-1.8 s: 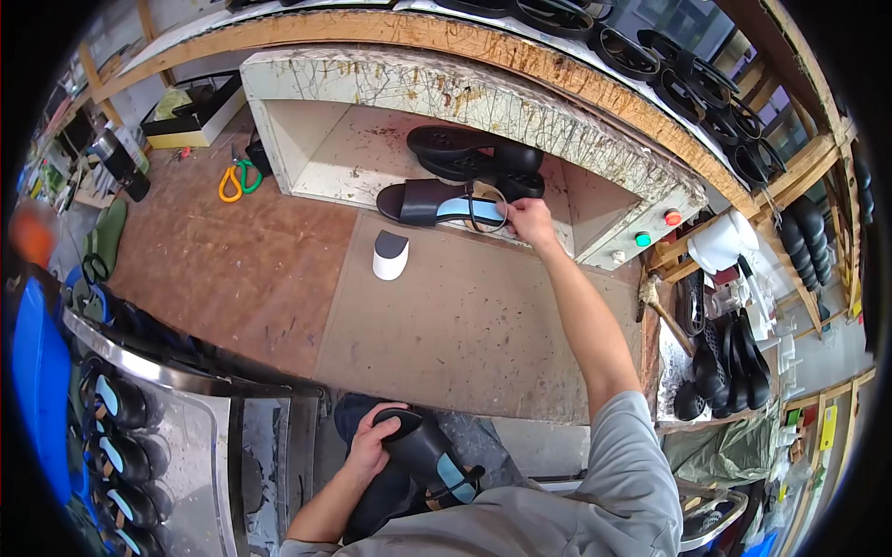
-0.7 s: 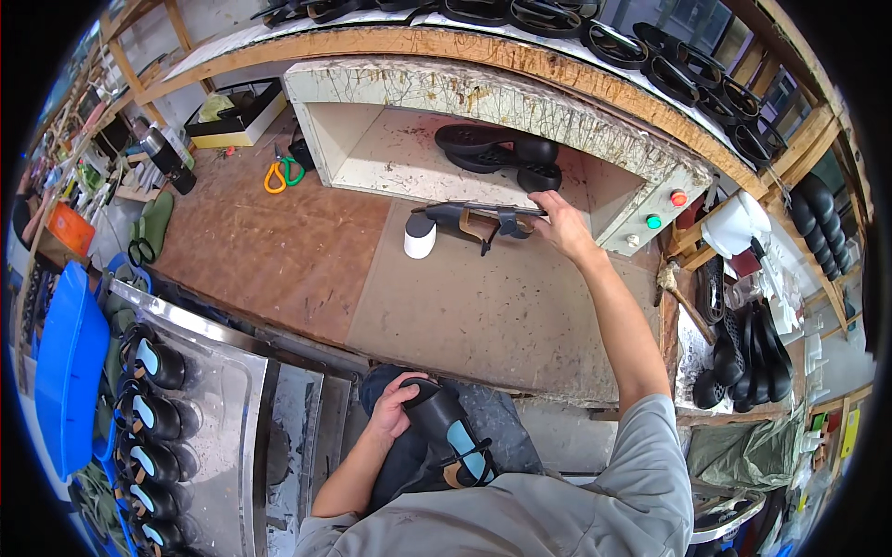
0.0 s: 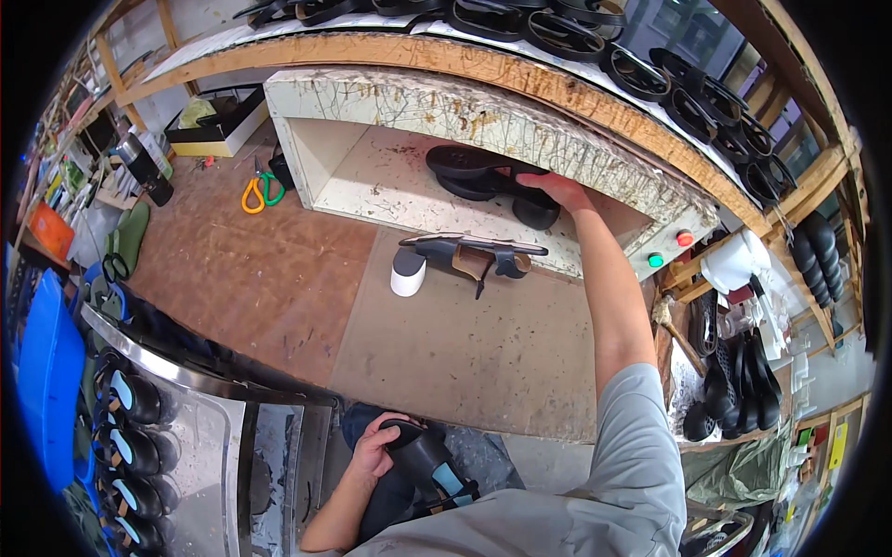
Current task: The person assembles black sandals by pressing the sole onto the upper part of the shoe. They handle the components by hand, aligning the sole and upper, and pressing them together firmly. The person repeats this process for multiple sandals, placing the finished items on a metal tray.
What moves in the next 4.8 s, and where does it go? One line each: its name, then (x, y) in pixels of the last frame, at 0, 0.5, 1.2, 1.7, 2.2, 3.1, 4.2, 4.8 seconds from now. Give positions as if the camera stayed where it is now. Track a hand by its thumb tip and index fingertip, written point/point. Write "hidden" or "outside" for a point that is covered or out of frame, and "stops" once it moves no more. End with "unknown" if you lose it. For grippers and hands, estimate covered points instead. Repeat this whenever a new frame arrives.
black sandal upper with blue insole: (429, 462) (415, 483) (481, 492) (489, 519) (578, 457) (477, 500) (478, 495) (482, 508)
black heeled sole: (488, 166) (481, 289) (435, 393) (435, 393) (434, 354) (446, 434) (450, 450) (459, 466)
left hand: (396, 431)/(405, 420) (358, 444)/(367, 426) (360, 370)/(326, 346) (455, 527)/(461, 436) (372, 356)/(333, 335) (433, 452)/(438, 407) (457, 480)/(447, 431) (458, 490)/(449, 445)
right hand: (517, 181)/(524, 157) (549, 326)/(578, 275) (499, 503)/(463, 494) (482, 522)/(454, 520) (578, 471)/(543, 460) (488, 498)/(481, 489) (488, 505)/(481, 486) (487, 516)/(484, 499)

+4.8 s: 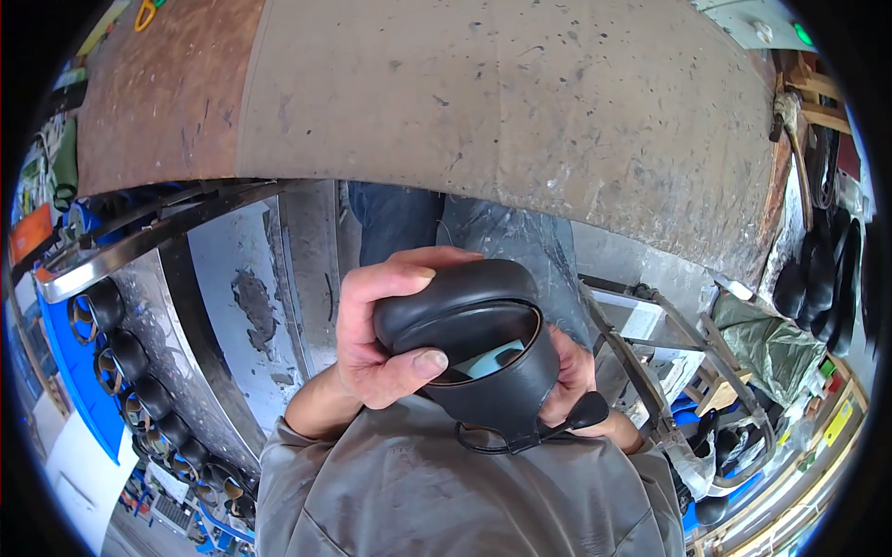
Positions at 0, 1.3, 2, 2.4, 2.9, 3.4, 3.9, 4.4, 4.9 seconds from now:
black sandal upper with blue insole: (495, 376) (479, 398) (558, 438) (541, 470) (515, 496) (472, 530) (379, 516) (509, 426) (484, 447)
black heeled sole: (457, 295) (486, 327) (520, 381) (506, 422) (480, 448) (429, 497) (375, 481) (435, 372) (430, 425)
left hand: (443, 361)/(420, 268) (437, 378)/(485, 317) (522, 494)/(511, 432) (494, 504)/(460, 484) (473, 526)/(412, 500) outside (243, 551)/(173, 482) (315, 345)/(442, 262) (341, 442)/(418, 311)
right hand: (509, 365)/(507, 334) (501, 384)/(485, 356) (556, 405)/(554, 378) (538, 428)/(529, 399) (535, 449)/(505, 413) (475, 459)/(494, 453) (595, 480)/(582, 424) (485, 435)/(475, 390) (464, 444)/(511, 418)

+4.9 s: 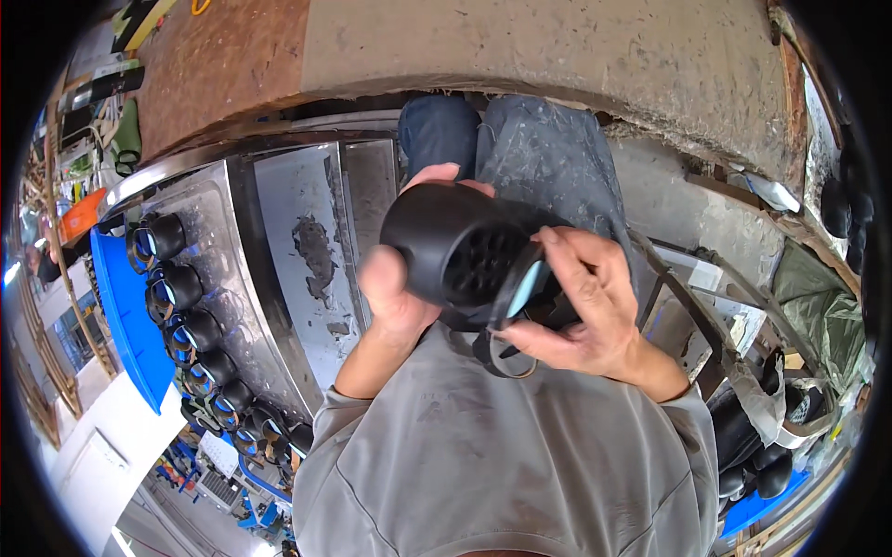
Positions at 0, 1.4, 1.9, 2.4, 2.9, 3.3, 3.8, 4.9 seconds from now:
black sandal upper with blue insole: (521, 295) (540, 296) (554, 288) (502, 374) (432, 402) (349, 433) (391, 428) (539, 423)
black heeled sole: (460, 253) (483, 262) (509, 254) (470, 269) (391, 308) (333, 366) (380, 343) (498, 365)
left hand: (361, 249)/(453, 164) (488, 336)/(452, 191) (546, 303)/(494, 183) (422, 337)/(460, 123) (394, 394)/(344, 220) (348, 408)/(281, 307) (428, 411)/(316, 331) (508, 432)/(497, 363)
right hand: (505, 317)/(544, 235) (522, 344)/(554, 237) (532, 310)/(577, 228) (543, 345)/(522, 162) (456, 370)/(410, 219) (375, 401)/(330, 233) (421, 407)/(355, 253) (643, 281)/(501, 164)

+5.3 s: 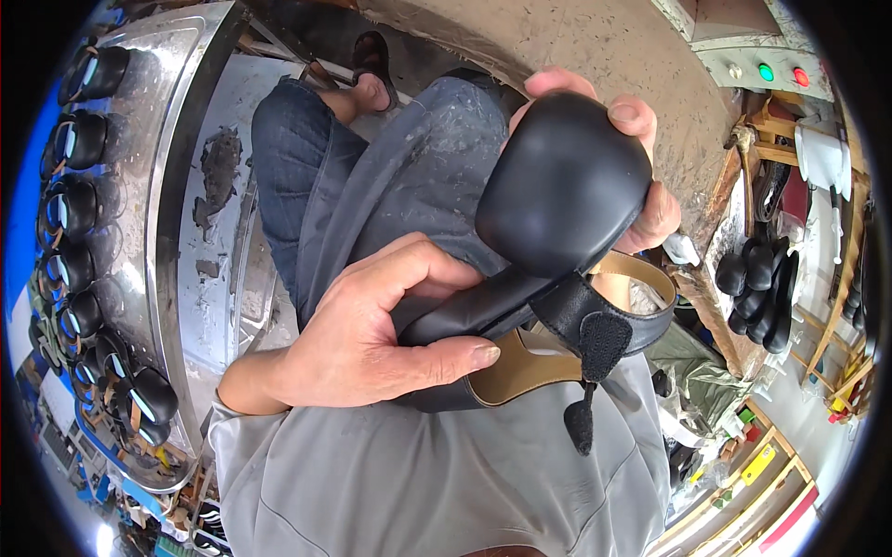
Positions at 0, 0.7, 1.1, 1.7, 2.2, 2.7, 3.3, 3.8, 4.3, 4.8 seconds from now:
black sandal upper with blue insole: (544, 334) (511, 337) (474, 363) (437, 364) (453, 349) (464, 334) (505, 350) (506, 328) (306, 245) (333, 249)
black heeled sole: (519, 265) (480, 258) (447, 284) (409, 281) (431, 273) (436, 262) (484, 264) (487, 222) (380, 201) (404, 208)
left hand: (481, 357)/(483, 286) (475, 342)/(480, 248) (437, 365)/(456, 282) (414, 361)/(438, 280) (425, 332)/(434, 285) (433, 339)/(425, 261) (468, 340)/(446, 282) (435, 307)/(426, 292) (303, 239)/(368, 211) (319, 275)/(365, 224)
right hand: (676, 208)/(614, 107) (513, 335)/(520, 274) (489, 343)/(481, 306) (458, 328)/(505, 327) (475, 309)/(524, 315) (484, 324)/(488, 270) (532, 316)/(531, 141) (515, 266)/(518, 132) (550, 105)/(510, 98) (383, 265)/(388, 268)

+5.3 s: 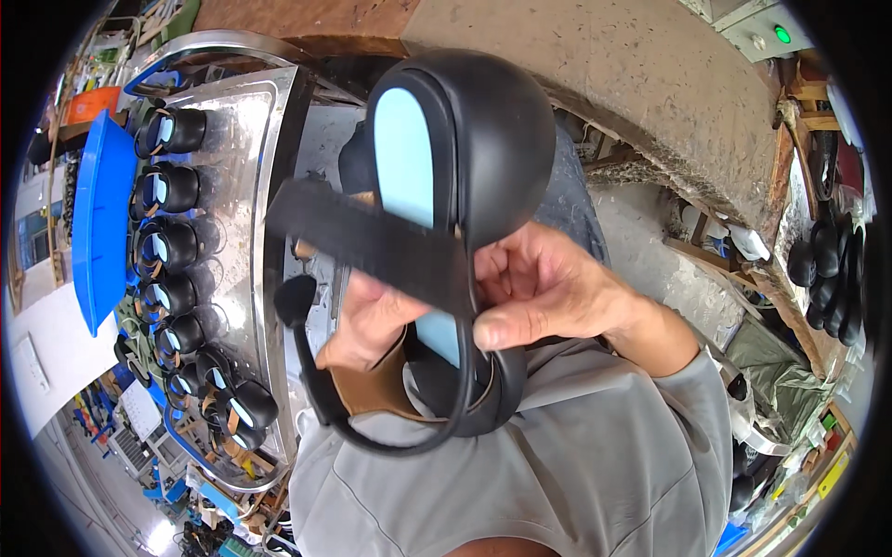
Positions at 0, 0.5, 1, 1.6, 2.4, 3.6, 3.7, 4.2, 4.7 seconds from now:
black sandal upper with blue insole: (425, 278) (431, 280) (530, 264) (536, 346) (437, 279) (471, 278) (469, 282) (476, 340) (563, 336)
black heeled sole: (488, 237) (509, 234) (491, 180) (492, 267) (490, 269) (520, 267) (517, 272) (550, 290) (493, 286)
left hand: (426, 300)/(451, 258) (419, 286)/(443, 250) (515, 279)/(497, 249) (514, 322)/(557, 219) (393, 205)/(402, 104) (498, 289)/(444, 122) (502, 305)/(438, 121) (464, 254)/(438, 100) (441, 201)/(558, 131)
right hand: (484, 342)/(454, 266) (513, 313)/(456, 156) (590, 184)/(540, 39) (532, 308)/(515, 247) (502, 330)/(505, 269) (516, 305)/(539, 303) (514, 311)/(539, 301) (546, 249)/(507, 236) (575, 240)/(550, 110)

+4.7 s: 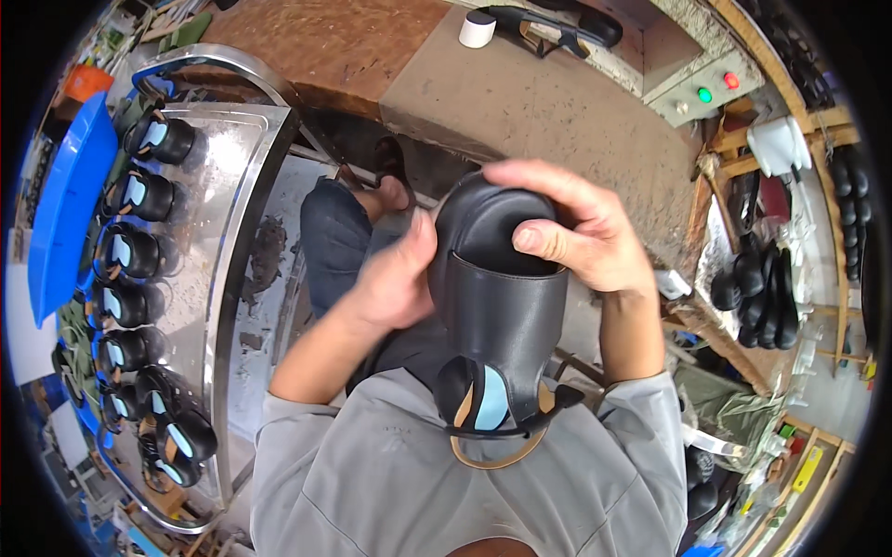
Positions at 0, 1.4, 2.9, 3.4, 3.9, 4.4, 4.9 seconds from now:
black sandal upper with blue insole: (505, 323) (530, 293) (335, 177) (341, 290) (429, 208) (317, 212) (167, 363)
black heeled sole: (449, 285) (493, 279) (351, 217) (240, 258) (415, 303) (299, 247) (206, 387)
left hand: (422, 212)/(499, 181) (483, 286)/(497, 223) (307, 247)/(327, 159) (141, 352)/(160, 221) (410, 380)/(322, 259) (189, 359)/(150, 273) (179, 383)/(176, 369)
right hand: (510, 247)/(496, 161) (546, 255)/(511, 152) (427, 302)/(480, 198) (474, 279)/(475, 218) (489, 171)/(432, 151) (472, 193)/(391, 174) (248, 412)/(194, 380)

